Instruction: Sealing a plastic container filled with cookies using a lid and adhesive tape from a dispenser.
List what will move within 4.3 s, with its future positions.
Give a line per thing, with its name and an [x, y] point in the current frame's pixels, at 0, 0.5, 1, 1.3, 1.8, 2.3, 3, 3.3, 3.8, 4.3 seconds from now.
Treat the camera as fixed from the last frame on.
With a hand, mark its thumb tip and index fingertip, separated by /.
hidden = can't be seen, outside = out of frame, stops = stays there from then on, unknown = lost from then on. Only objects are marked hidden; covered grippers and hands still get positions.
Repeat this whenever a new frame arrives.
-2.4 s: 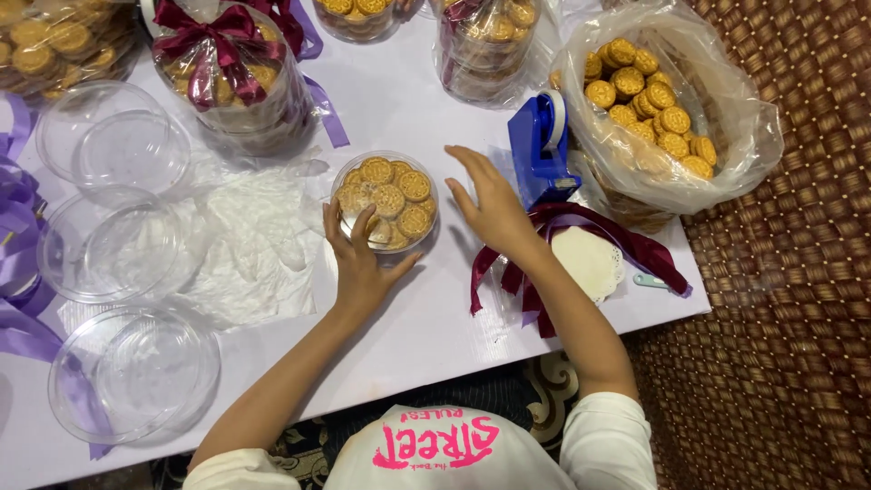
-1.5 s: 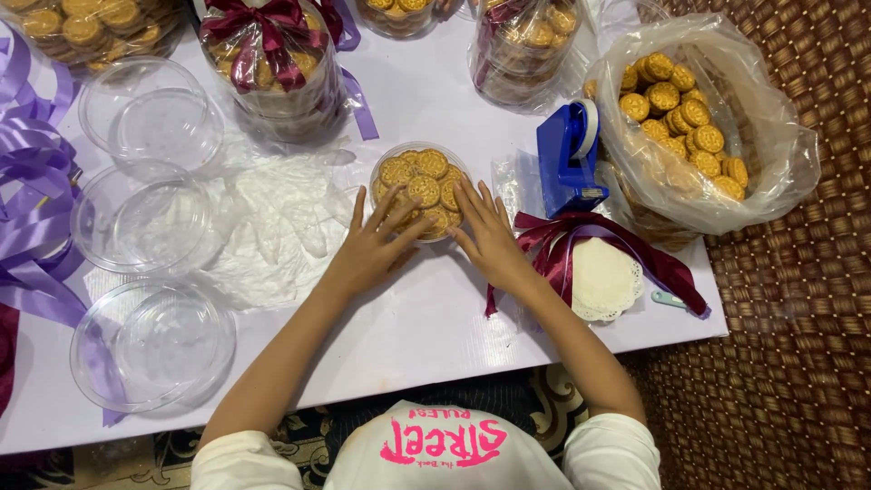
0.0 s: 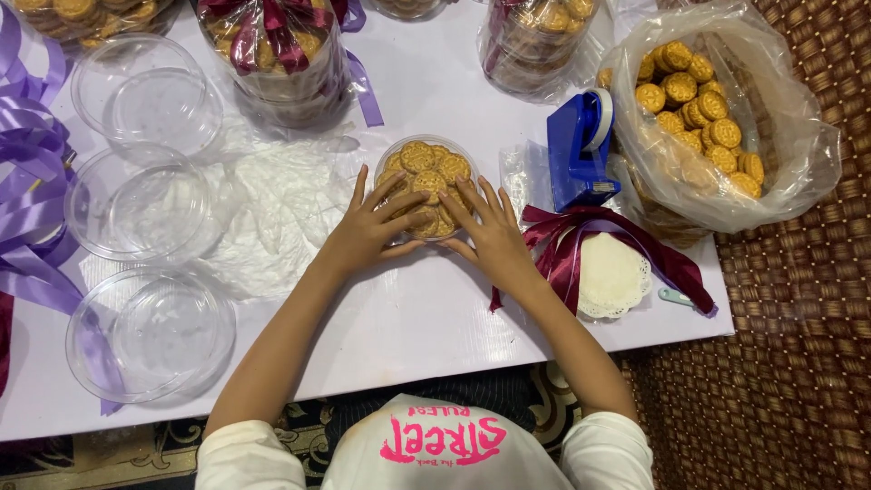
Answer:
right hand: [440, 248]/[440, 194] [431, 246]/[444, 196] [607, 190]/[617, 175] [609, 171]/[614, 170] [614, 164]/[614, 175] [616, 159]/[621, 168] [628, 167]/[621, 167] [630, 180]/[626, 181] [632, 199]/[627, 202] [620, 212]/[617, 219]

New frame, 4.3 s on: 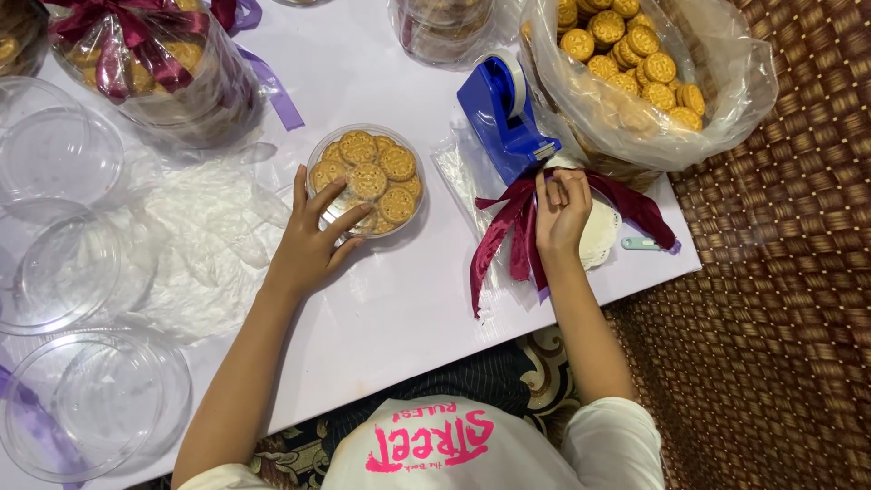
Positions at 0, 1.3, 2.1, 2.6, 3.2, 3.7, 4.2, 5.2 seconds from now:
strip of clear adhesive tape: [553, 166] [548, 166] [542, 179] [557, 186] [391, 235] [390, 241] [384, 247] [381, 246]
right hand: [566, 173]/[563, 182] [548, 172]/[547, 182] [552, 174]/[552, 182] [575, 181]/[571, 185] [400, 242]/[403, 231] [404, 244]/[407, 238] [400, 250]/[404, 243] [396, 249]/[402, 244]

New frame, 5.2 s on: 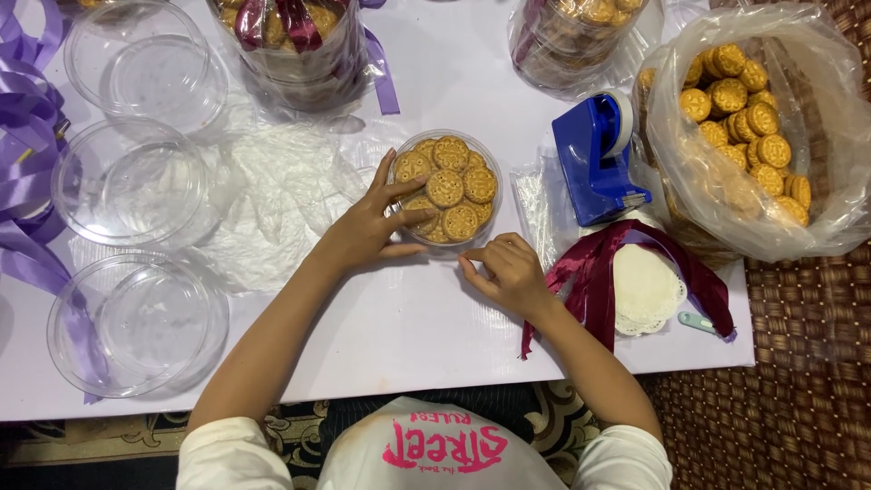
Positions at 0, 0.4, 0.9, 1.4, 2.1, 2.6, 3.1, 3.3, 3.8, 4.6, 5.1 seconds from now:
strip of clear adhesive tape: [448, 255] [437, 255] [429, 252] [429, 251] [430, 246] [434, 247] [437, 245] [437, 244] [441, 246] hidden hidden
left hand: [425, 255]/[434, 215] [426, 275]/[431, 216] [424, 267]/[431, 213] [424, 263]/[432, 214] [423, 256]/[431, 219] [422, 255]/[435, 219] [422, 251]/[435, 220] [422, 250]/[435, 221] [421, 250]/[433, 221] [436, 254]/[434, 212] [448, 256]/[454, 217]
right hand: [462, 261]/[469, 258] [442, 262]/[453, 262] [433, 258]/[439, 256] [433, 258]/[439, 254] [434, 257]/[446, 254] [439, 255]/[461, 260] [445, 251]/[473, 256] [445, 251]/[475, 254] [455, 253]/[491, 250] [639, 190]/[645, 186] [639, 184]/[637, 186]

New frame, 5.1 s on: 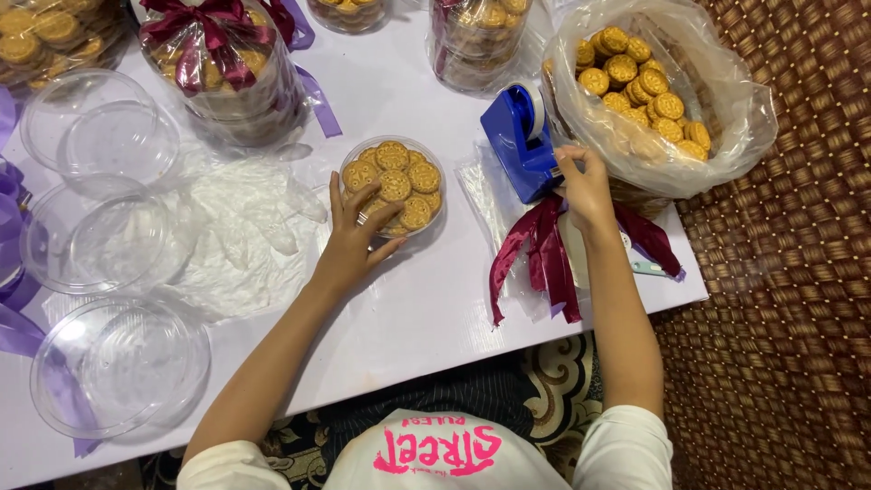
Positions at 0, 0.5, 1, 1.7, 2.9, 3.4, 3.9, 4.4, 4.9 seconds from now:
strip of clear adhesive tape: hidden hidden hidden [567, 186] [567, 182] [486, 212] [419, 246] stops
left hand: [404, 245]/[401, 207] [404, 245]/[401, 207] [405, 244]/[401, 205] [405, 243]/[401, 206] [420, 238]/[395, 204] [411, 237]/[391, 210] [380, 252]/[378, 214] [408, 257]/[400, 198] [409, 253]/[400, 199]
right hand: [560, 153]/[561, 156] [570, 162]/[568, 162] [576, 181]/[581, 166] [573, 192]/[579, 194] [581, 193]/[581, 196] [483, 219]/[490, 211] [430, 253]/[434, 241] [422, 251]/[429, 239] [423, 247]/[429, 234]

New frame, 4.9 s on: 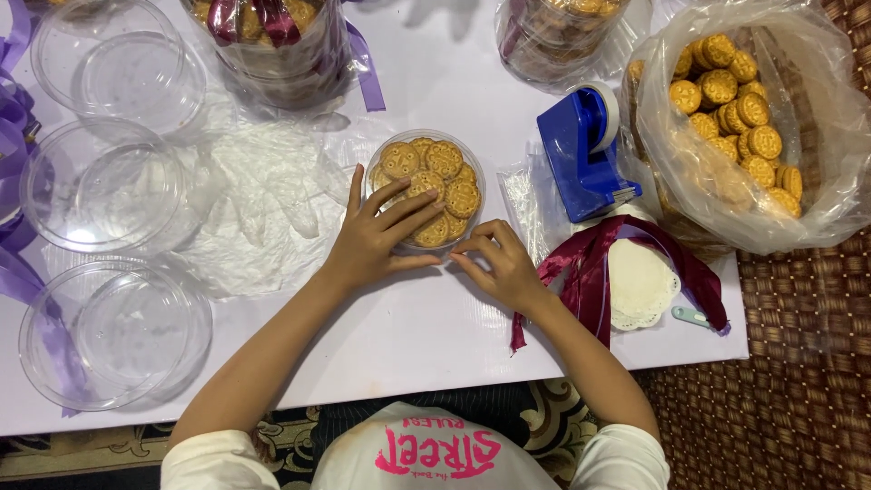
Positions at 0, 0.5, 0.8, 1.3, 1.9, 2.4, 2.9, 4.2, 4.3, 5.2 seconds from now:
strip of clear adhesive tape: [445, 256] [445, 253] [445, 251] [449, 249] [452, 247] [458, 241] hidden hidden hidden hidden
left hand: [439, 269]/[441, 208] [441, 266]/[442, 207] [442, 261]/[443, 209] [439, 260]/[443, 213] [438, 260]/[441, 215] [437, 260]/[442, 220] [431, 261]/[434, 231] [403, 261]/[421, 239] [394, 250]/[416, 230] [409, 264]/[416, 184]
right hand: [455, 260]/[464, 248] [453, 261]/[463, 250] [452, 259]/[462, 249] [460, 257]/[462, 245] [462, 249]/[484, 242] [462, 247]/[479, 219] [477, 238]/[471, 208] [458, 260]/[452, 222] [458, 262]/[451, 228] [448, 272]/[443, 239]

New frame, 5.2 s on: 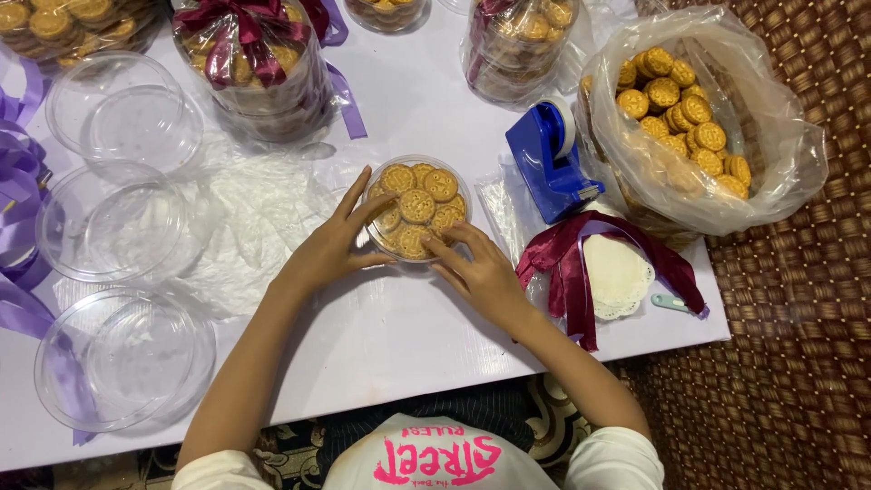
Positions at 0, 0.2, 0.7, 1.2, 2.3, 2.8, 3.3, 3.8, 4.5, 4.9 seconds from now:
left hand: [397, 267]/[397, 194] [392, 267]/[396, 201] [399, 267]/[403, 209] [440, 264]/[443, 232] [437, 264]/[434, 229] [437, 265]/[433, 231] [436, 266]/[432, 229] [437, 265]/[433, 231] [590, 218]/[549, 145] [592, 211]/[553, 148]
right hand: [434, 273]/[426, 242] [516, 234]/[517, 208] [590, 188]/[597, 179] [598, 179]/[604, 177] [621, 196]/[610, 184] [579, 166]/[583, 161] [581, 165]/[592, 172] [588, 151]/[584, 162] [587, 165]/[586, 179] [588, 160]/[586, 181]

